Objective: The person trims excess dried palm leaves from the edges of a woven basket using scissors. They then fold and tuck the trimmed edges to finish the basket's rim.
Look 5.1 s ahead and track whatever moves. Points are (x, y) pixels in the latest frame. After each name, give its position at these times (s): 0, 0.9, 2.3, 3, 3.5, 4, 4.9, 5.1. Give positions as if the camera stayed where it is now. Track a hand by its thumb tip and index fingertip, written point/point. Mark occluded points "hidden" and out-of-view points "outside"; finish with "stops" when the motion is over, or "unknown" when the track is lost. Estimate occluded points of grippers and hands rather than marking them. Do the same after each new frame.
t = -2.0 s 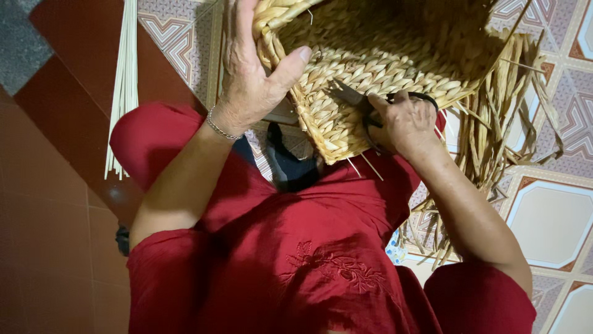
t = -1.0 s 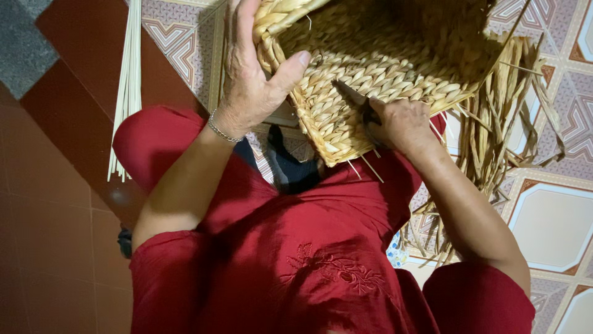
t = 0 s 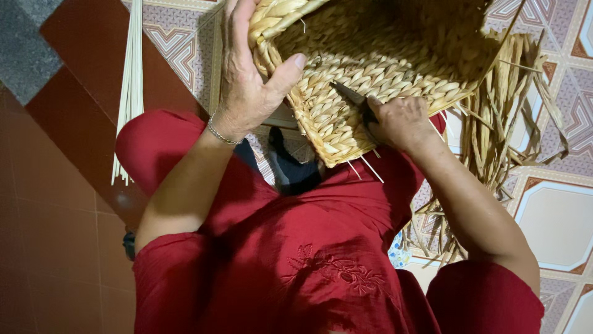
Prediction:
square woven basket: (367, 61) (365, 62) (366, 27) (344, 15) (334, 8) outside outside outside
large black-handled scissors: (365, 105) (387, 107) (443, 62) (534, 91) (513, 62) (497, 74) outside outside
left hand: (300, 60)/(256, 2) (295, 58)/outside (311, 25)/outside (293, 107)/(227, 76) (285, 81)/(255, 32) outside (293, 37)/(281, 34) (259, 0)/(257, 17)
right hand: (375, 121)/(373, 99) (384, 133)/(402, 99) (441, 77)/(448, 51) (503, 89)/(512, 84) (484, 65)/(500, 51) (468, 87)/(486, 75) outside outside

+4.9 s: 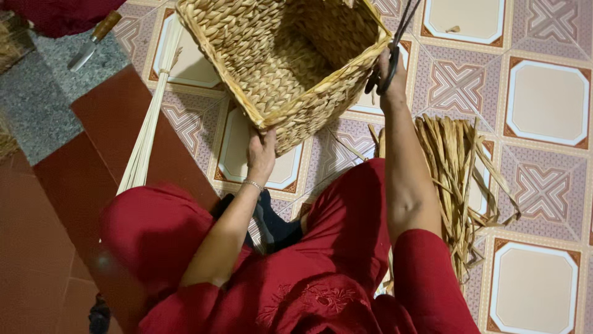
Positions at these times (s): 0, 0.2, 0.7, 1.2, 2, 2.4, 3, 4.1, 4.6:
square woven basket: (283, 56) (294, 66) (301, 113) (306, 121) (300, 115) (301, 116) (305, 120) stops
large black-handled scissors: (395, 46) (404, 44) (429, 123) (440, 138) (395, 160) (391, 160) (401, 197) (402, 198) (407, 173)
left hand: (270, 130)/(262, 128) (242, 106)/(242, 117) (233, 115)/(207, 87) (236, 117)/(208, 92) (335, 130)/(331, 131) (329, 131)/(325, 137) (320, 165)/(322, 156) (317, 168)/(318, 166) (295, 129)/(295, 120)
right hand: (383, 49)/(381, 47) (393, 51)/(394, 45) (417, 133)/(418, 116) (410, 151)/(435, 129) (399, 169)/(407, 148) (395, 168)/(402, 149) (403, 208)/(413, 185) (396, 206)/(411, 183) (398, 187)/(420, 162)

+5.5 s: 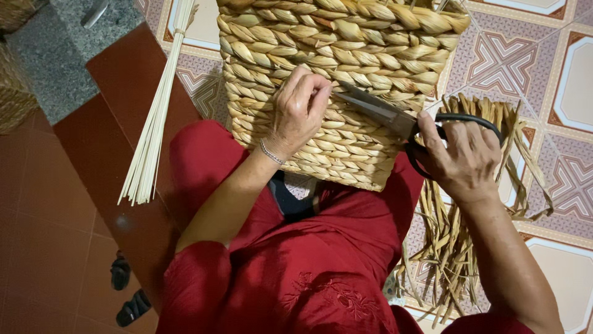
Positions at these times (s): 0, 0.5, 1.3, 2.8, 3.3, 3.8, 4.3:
large black-handled scissors: (408, 126) (399, 123) (413, 108) (431, 105) (416, 96) (398, 82) (386, 84)
left hand: (327, 85)/(322, 84) (327, 84)/(322, 86) (327, 50)/(327, 39) (330, 35)/(329, 25) (324, 24)/(325, 24) (308, 24)/(306, 22) (304, 25)/(304, 27)
right hand: (411, 139)/(421, 111) (414, 133)/(412, 106) (416, 126)/(431, 98) (428, 123)/(445, 93) (416, 111)/(434, 77) (405, 98)/(412, 64) (401, 94)/(402, 63)

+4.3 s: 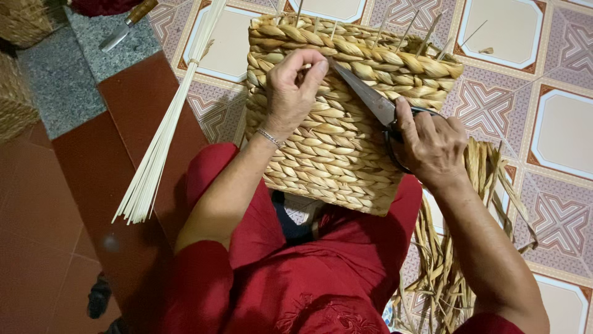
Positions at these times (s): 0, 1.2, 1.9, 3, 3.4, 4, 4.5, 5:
square woven basket: (345, 111) (352, 107) (355, 109) (354, 113) (352, 107) (324, 102) (303, 82) (298, 92)
large black-handled scissors: (387, 113) (363, 131) (353, 135) (419, 171) (436, 170) (390, 170) (402, 149) (415, 125)
left hand: (321, 59)/(321, 61) (288, 79)/(286, 81) (270, 72)/(271, 74) (312, 27)/(299, 32) (302, 22)/(285, 19) (283, 74)/(251, 33) (307, 115)/(289, 76) (295, 145)/(281, 108)
right hand: (400, 124)/(402, 97) (370, 151)/(377, 122) (365, 153)/(367, 123) (403, 180)/(427, 160) (417, 179)/(433, 167) (368, 183)/(384, 166) (383, 162)/(384, 161) (402, 123)/(408, 119)

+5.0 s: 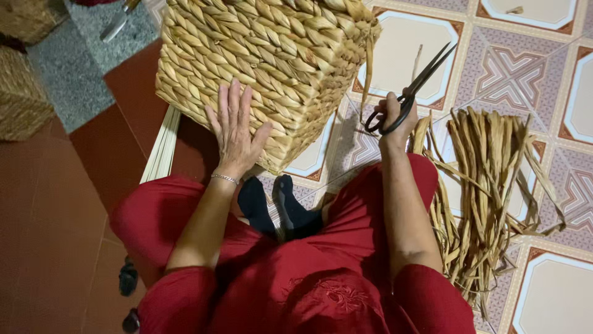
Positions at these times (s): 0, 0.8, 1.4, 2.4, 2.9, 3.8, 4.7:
square woven basket: (264, 70) (275, 57) (271, 54) (289, 85) (320, 121) (312, 116) (308, 101)
large black-handled scissors: (408, 96) (388, 129) (411, 113) (432, 65) (477, 143) (446, 167) (419, 127)
left hand: (268, 125)/(248, 87) (291, 108)/(284, 83) (288, 151)/(269, 102) (234, 170)/(199, 140) (228, 128)/(214, 97) (233, 95)/(223, 68) (237, 107)/(229, 77)
right hand: (391, 95)/(401, 90) (374, 153)/(394, 126) (400, 118)/(399, 113) (426, 66)/(418, 67) (457, 142)/(465, 140) (425, 162)/(438, 160) (416, 151)/(426, 121)

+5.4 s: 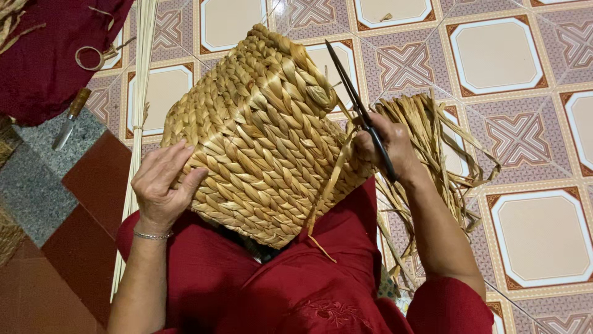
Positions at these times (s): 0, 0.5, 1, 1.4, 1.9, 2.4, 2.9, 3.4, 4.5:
square woven basket: (267, 139) (265, 139) (250, 125) (238, 110) (240, 124) (243, 130) stops
large black-handled scissors: (364, 119) (360, 88) (384, 94) (357, 120) (397, 156) (358, 160) (360, 156) (352, 138) (345, 126)
left hand: (206, 170)/(191, 148) (169, 156)/(149, 138) (164, 181)/(178, 153) (186, 185)/(179, 152) (196, 187)/(176, 171) (202, 190)/(183, 173) stops
right hand: (359, 134)/(358, 121) (345, 104)/(353, 86) (368, 96)/(368, 89) (352, 116)/(342, 119) (398, 165)/(384, 156) (368, 180)/(366, 166) (363, 176)/(364, 174) (362, 152)/(362, 148) (346, 132)/(348, 146)

